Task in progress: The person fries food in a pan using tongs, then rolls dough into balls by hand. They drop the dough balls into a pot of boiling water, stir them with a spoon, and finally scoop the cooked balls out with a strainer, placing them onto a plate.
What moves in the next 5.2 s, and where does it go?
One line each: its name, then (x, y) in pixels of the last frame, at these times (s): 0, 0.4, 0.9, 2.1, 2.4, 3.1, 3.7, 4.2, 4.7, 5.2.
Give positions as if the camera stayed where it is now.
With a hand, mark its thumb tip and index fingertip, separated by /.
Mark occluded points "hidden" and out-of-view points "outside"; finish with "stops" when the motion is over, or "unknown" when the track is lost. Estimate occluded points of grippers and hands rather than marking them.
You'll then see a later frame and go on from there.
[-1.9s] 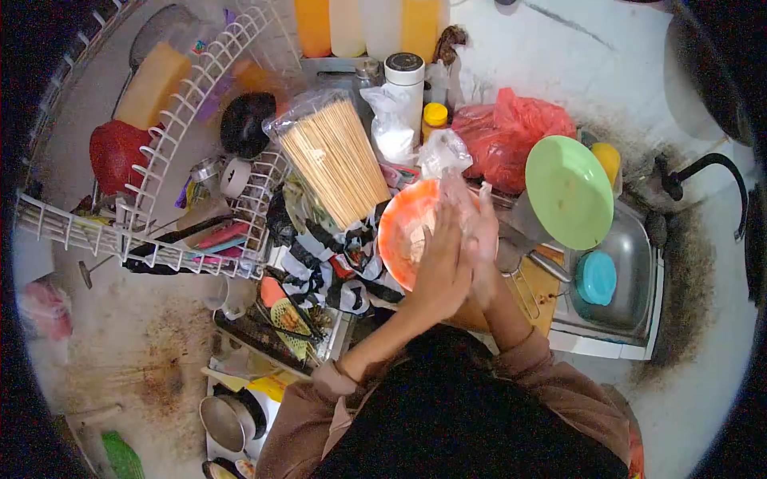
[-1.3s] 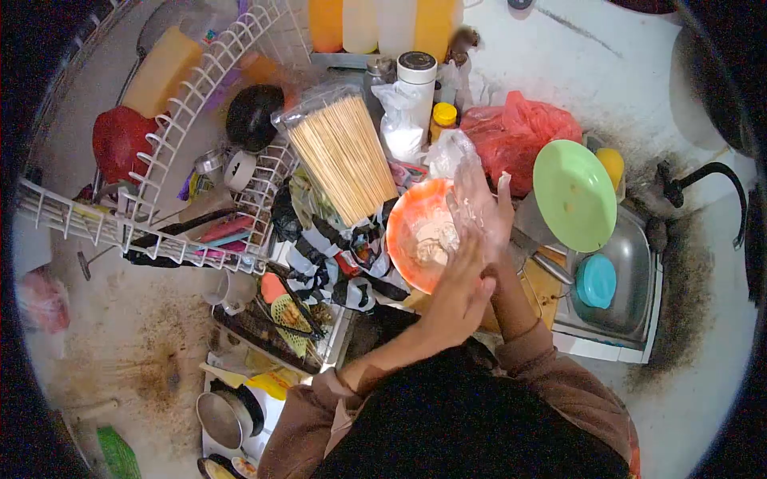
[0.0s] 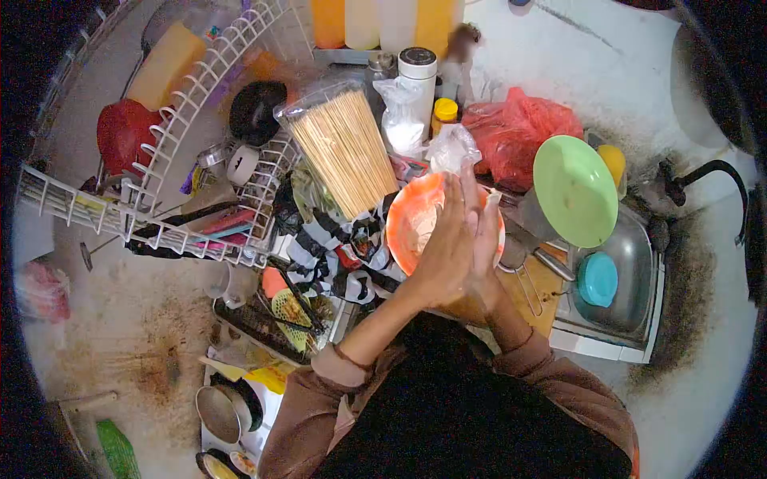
left hand: (476, 220)/(454, 183) (468, 207)/(451, 179) (405, 154)/(438, 143) (409, 159)/(450, 161) (432, 164)/(433, 143) (423, 132)/(411, 117) (476, 207)/(456, 174) (500, 237)/(491, 196) (493, 266)/(484, 231) (481, 230)/(462, 195)
right hand: (500, 190)/(468, 161) (500, 182)/(468, 154) (459, 205)/(466, 172) (454, 207)/(451, 164) (467, 194)/(448, 164) (490, 220)/(445, 198) (490, 197)/(449, 187) (512, 197)/(462, 185) (516, 179)/(471, 165) (516, 187)/(469, 167)

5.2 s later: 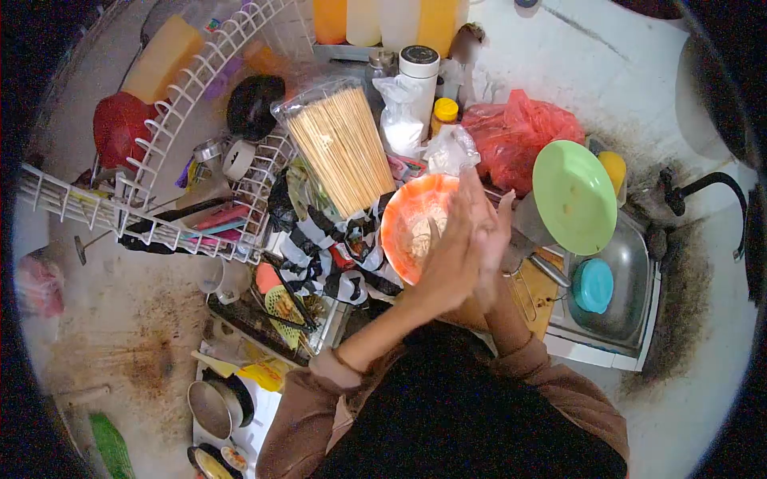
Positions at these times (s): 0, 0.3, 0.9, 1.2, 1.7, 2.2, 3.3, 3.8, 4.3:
left hand: (477, 235)/(459, 199) (493, 258)/(477, 214) (480, 211)/(458, 175) (495, 250)/(484, 203) (397, 165)/(411, 181) (394, 170)/(438, 156) (400, 183)/(450, 174) (368, 175)/(426, 163) (366, 173)/(424, 160)
right hand: (514, 192)/(467, 170) (523, 184)/(475, 161) (518, 201)/(468, 176) (529, 190)/(480, 168) (462, 253)/(457, 241) (412, 265)/(426, 215) (445, 211)/(455, 176) (465, 230)/(456, 215) (456, 244)/(446, 220)

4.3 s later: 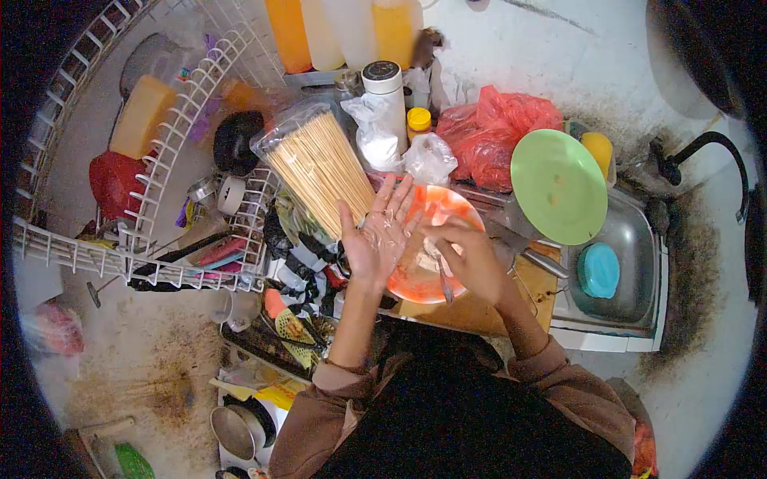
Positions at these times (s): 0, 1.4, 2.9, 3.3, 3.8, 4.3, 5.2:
left hand: (338, 198)/(395, 176) (365, 206)/(428, 191) (376, 203)/(410, 178) (412, 220)/(428, 199) (420, 234)/(431, 247) (395, 230)/(385, 225) (404, 245)/(404, 234)
right hand: (437, 253)/(424, 230) (439, 191)/(435, 161) (410, 244)/(415, 199) (438, 212)/(441, 177) (437, 238)/(469, 171) (469, 227)/(469, 200) (521, 194)/(463, 194)

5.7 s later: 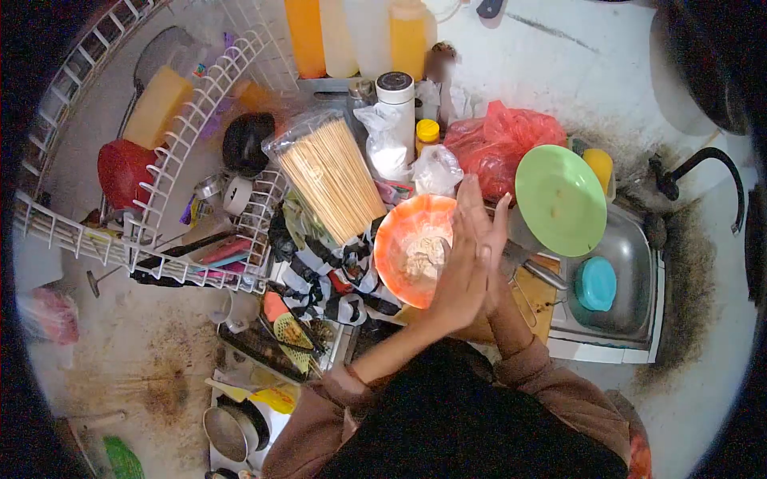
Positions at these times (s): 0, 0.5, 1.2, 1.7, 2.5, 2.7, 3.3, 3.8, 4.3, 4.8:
left hand: (482, 245)/(461, 210) (480, 260)/(463, 221) (473, 269)/(459, 231) (459, 261)/(444, 223) (463, 212)/(437, 175) (447, 190)/(427, 167) (465, 250)/(451, 223) (461, 238)/(459, 246) (441, 223)/(441, 242) (452, 233)/(445, 223)
right hand: (510, 197)/(463, 181) (519, 200)/(469, 179) (519, 198)/(469, 174) (519, 200)/(462, 171) (486, 209)/(442, 198) (503, 222)/(444, 212) (542, 226)/(478, 193) unknown

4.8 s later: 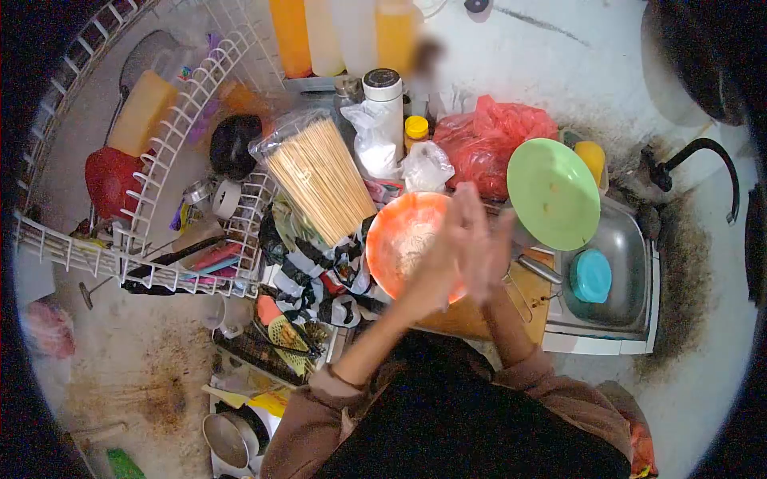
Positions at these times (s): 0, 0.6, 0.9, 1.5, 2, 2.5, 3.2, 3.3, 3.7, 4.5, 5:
left hand: (444, 230)/(437, 220) (449, 191)/(436, 162) (421, 190)/(420, 191) (415, 232)/(418, 237) (361, 196)/(417, 196) (383, 193)/(416, 183) (419, 234)/(409, 203) (438, 217)/(414, 191) (398, 146)/(390, 128) (425, 255)/(426, 243) (409, 242)/(412, 236)
right hand: (514, 215)/(464, 189) (496, 217)/(440, 209) (475, 237)/(446, 237) (446, 246)/(442, 236) (457, 226)/(454, 193) (405, 220)/(417, 184) (436, 226)/(416, 211) (437, 222)/(408, 206) (447, 227)/(398, 220) (460, 223)/(444, 201) (461, 225)/(459, 199)

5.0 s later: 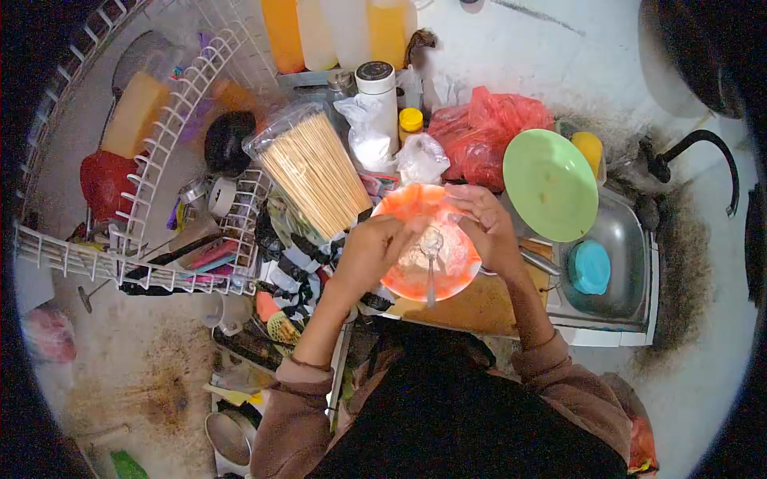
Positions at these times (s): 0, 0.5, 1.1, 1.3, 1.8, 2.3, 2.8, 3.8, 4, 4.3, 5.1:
black-handled metal tongs: (288, 322) (288, 322) (288, 322) (288, 322) (288, 322) (288, 322) (288, 322) (293, 326) (290, 324) (297, 316) (251, 439)
left hand: (405, 235)/(407, 230) (405, 233)/(402, 223) (392, 230)/(392, 220) (375, 259)/(376, 249) (368, 326)/(361, 315) (363, 447)/(352, 444) outside (298, 458)/(305, 454) (298, 447)/(300, 444) (293, 441)/(297, 437) outside
right hand: (457, 217)/(455, 192) (445, 225)/(445, 220) (445, 231)/(442, 213) (444, 249)/(444, 229) (419, 282)/(418, 270) (386, 424)/(380, 420) outside (294, 376)/(298, 343) (283, 363)/(288, 323) (281, 347)/(291, 316) outside

